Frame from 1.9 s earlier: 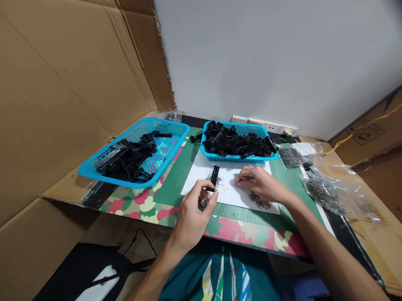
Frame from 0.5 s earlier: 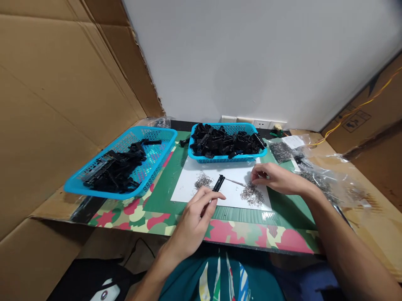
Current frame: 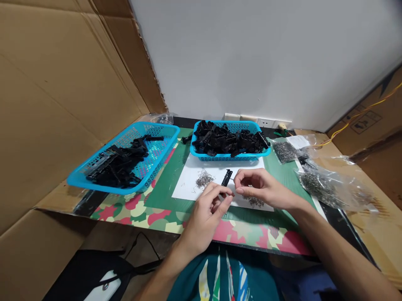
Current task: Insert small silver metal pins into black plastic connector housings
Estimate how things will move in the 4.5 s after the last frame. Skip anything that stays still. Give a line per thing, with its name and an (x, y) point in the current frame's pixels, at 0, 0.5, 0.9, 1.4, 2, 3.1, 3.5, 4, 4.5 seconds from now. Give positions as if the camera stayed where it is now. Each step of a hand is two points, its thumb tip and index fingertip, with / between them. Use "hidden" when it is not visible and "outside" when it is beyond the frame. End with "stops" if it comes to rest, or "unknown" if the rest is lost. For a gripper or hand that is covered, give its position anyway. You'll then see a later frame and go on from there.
black plastic connector housing: (224, 184) (225, 186) (220, 189) (225, 199) (226, 201) (226, 199) (227, 198) (227, 199) (217, 194)
left hand: (231, 195)/(234, 199) (224, 193)/(223, 206) (218, 200)/(221, 184) (224, 208)/(230, 200) (227, 211)/(230, 202) (224, 209)/(230, 198) (223, 208)/(229, 196) (220, 207)/(230, 196) (216, 198)/(224, 191)
right hand: (235, 190)/(239, 192) (228, 195)/(228, 197) (234, 181)/(236, 187) (234, 189)/(236, 196) (233, 190)/(235, 195) (241, 178)/(241, 182) (235, 180)/(231, 176) (230, 185)/(231, 188) (232, 176)/(231, 174)

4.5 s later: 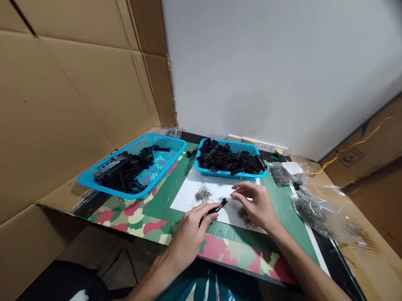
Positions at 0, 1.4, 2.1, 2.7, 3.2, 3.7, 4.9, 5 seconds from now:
black plastic connector housing: (217, 208) (200, 149) hidden hidden hidden hidden hidden hidden
black plastic connector housing: (161, 149) (161, 149) (161, 149) (161, 149) (165, 149) (171, 132) (224, 210) (222, 211)
thin pointed metal tool: (237, 188) (225, 193) (229, 199) stops
left hand: (215, 212)/(223, 206) (209, 149)/(207, 147) unknown
right hand: (232, 193)/(231, 190) (231, 196)/(228, 196) (232, 193)/(232, 198) (242, 190)/(242, 197) (252, 186)/(249, 189) (256, 200)/(255, 203) (258, 202)/(258, 206) (258, 201)/(261, 205)

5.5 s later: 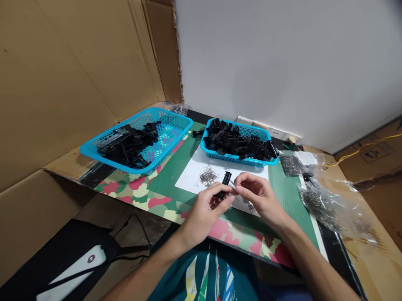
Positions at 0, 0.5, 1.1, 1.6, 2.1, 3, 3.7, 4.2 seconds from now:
black plastic connector housing: (224, 185) (222, 183) (226, 189) (229, 192) (231, 196) stops
thin pointed metal tool: (232, 183) (232, 183) (232, 183) (232, 183) (232, 183) (232, 183) (229, 182) (243, 169)
left hand: (235, 196)/(237, 195) (230, 192)/(231, 198) (234, 198)/(233, 204) (232, 202)/(232, 179) (232, 204)/(238, 193) (234, 206)/(236, 193) stops
right hand: (234, 188)/(236, 190) (233, 191)/(232, 194) (237, 197)/(234, 199) (246, 189)/(245, 193) (242, 190)/(240, 194) (238, 191)/(241, 198) (239, 185)/(238, 189) (240, 181)/(239, 173)

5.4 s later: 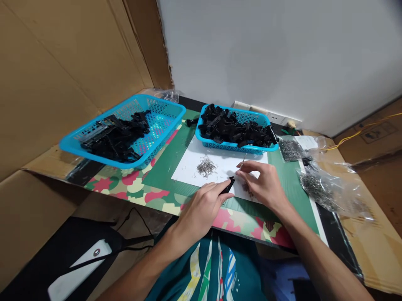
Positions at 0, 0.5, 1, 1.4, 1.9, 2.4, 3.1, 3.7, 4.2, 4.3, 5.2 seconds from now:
black plastic connector housing: (228, 186) (208, 165) (206, 165) (206, 162) (214, 166) (214, 167) (212, 168) (217, 169) (218, 172) (218, 172) (222, 176)
thin pointed metal tool: (243, 163) (236, 164) hidden hidden hidden hidden (232, 162) stops
left hand: (230, 190)/(235, 179) (199, 169)/(203, 173) (204, 174)/(206, 175) (212, 175)/(217, 173) (215, 179)/(216, 180) (214, 178)/(213, 182) (204, 175)/(206, 165) (210, 181)/(214, 164) (212, 181)/(222, 166) (211, 180)/(222, 165) (206, 174)/(219, 165)
right hand: (239, 169)/(236, 169) (242, 167)/(240, 166) (221, 172)/(219, 175) (222, 171)/(222, 176) (215, 176)/(218, 181) (216, 179)/(214, 181) (221, 182)/(216, 185) (222, 182)/(217, 186) (219, 185)/(216, 191) (217, 185)/(215, 189) (232, 174)/(221, 180)

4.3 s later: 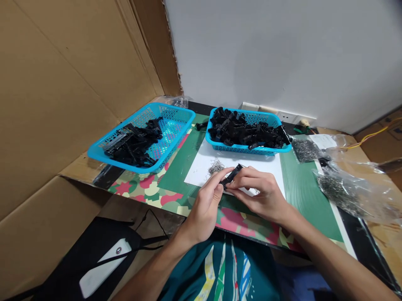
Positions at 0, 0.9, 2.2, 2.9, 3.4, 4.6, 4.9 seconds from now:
black plastic connector housing: (231, 176) (235, 179) (234, 189) (230, 194) stops
thin pointed metal tool: (244, 165) (244, 165) (242, 158) (238, 169) (239, 169) (247, 169) (243, 173)
left hand: (224, 184)/(234, 168) (218, 177)/(231, 168) (232, 194)/(235, 191) (232, 193)/(234, 193) (232, 193)/(235, 192) (230, 193)/(232, 192) (233, 193)/(232, 195)
right hand: (230, 188)/(228, 192) (245, 178)/(234, 184) (253, 164)/(247, 162) (232, 185)/(237, 185) (234, 182)/(237, 184) (239, 180)/(239, 184) (236, 185)/(239, 189)

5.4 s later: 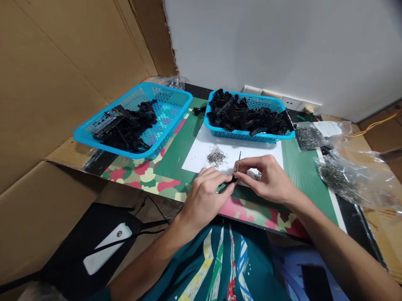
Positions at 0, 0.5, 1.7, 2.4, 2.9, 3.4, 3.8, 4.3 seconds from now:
black plastic connector housing: (227, 183) (224, 181) (236, 172) (238, 169) (236, 173) (236, 174) (233, 173) (236, 173)
left hand: (233, 182)/(234, 184) (231, 180)/(233, 179) (228, 179)/(233, 174) stops
right hand: (238, 174)/(239, 183) (237, 171)/(238, 177) (252, 168)/(243, 170) (260, 159)/(249, 162) (259, 163)/(243, 169) (260, 164)/(242, 171) (261, 161)/(241, 167) (261, 159)/(256, 162)

